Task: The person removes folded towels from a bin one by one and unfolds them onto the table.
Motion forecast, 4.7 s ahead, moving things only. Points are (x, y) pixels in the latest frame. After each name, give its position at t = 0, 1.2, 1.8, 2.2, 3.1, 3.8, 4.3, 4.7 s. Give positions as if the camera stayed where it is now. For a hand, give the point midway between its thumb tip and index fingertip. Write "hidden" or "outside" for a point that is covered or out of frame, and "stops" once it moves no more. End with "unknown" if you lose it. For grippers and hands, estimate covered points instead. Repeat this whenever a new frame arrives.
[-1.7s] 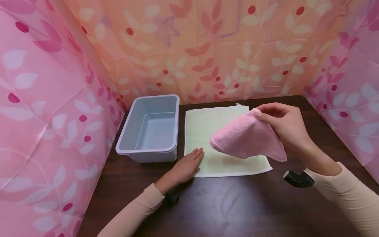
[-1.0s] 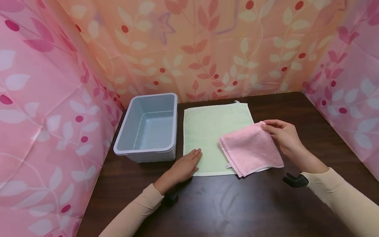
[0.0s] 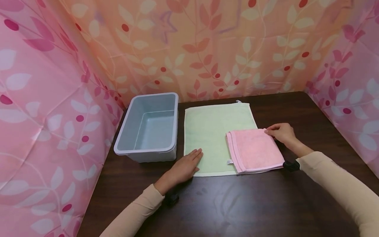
pink towel: (255, 150) (254, 150) (254, 150) (254, 150) (253, 149) (253, 144) (250, 139) (249, 140)
right hand: (267, 131) (275, 147) (276, 167) (277, 166) (281, 158) (263, 115) (246, 100) (245, 105)

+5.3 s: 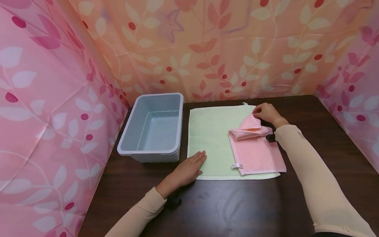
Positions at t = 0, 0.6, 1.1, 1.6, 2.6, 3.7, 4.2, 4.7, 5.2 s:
pink towel: (256, 145) (256, 145) (256, 145) (257, 145) (254, 140) (253, 141) (253, 141) (252, 141) (253, 136)
left hand: (203, 165) (203, 165) (213, 158) (248, 130) (237, 106) (237, 114) (248, 165) stops
right hand: (254, 114) (257, 114) (274, 137) (271, 162) (271, 162) (271, 161) (264, 118) (256, 114) (262, 101)

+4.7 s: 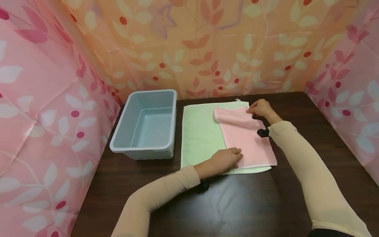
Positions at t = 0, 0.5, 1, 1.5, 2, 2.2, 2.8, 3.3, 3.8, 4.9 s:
pink towel: (245, 137) (246, 132) (246, 134) (245, 134) (245, 134) (245, 134) (246, 134) (245, 133) (246, 134) (261, 137)
left hand: (239, 163) (240, 162) (240, 162) (225, 157) (213, 157) (214, 157) (213, 157) (230, 170) (231, 172) unknown
right hand: (248, 110) (255, 97) (254, 101) (244, 121) (233, 161) (231, 164) (236, 160) (243, 154) (264, 140) (323, 155)

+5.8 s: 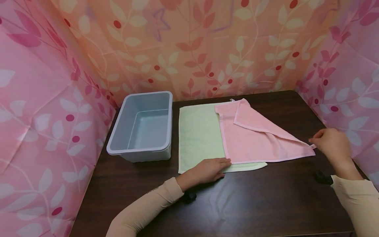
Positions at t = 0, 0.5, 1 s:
right hand: (311, 139) (245, 113) unknown

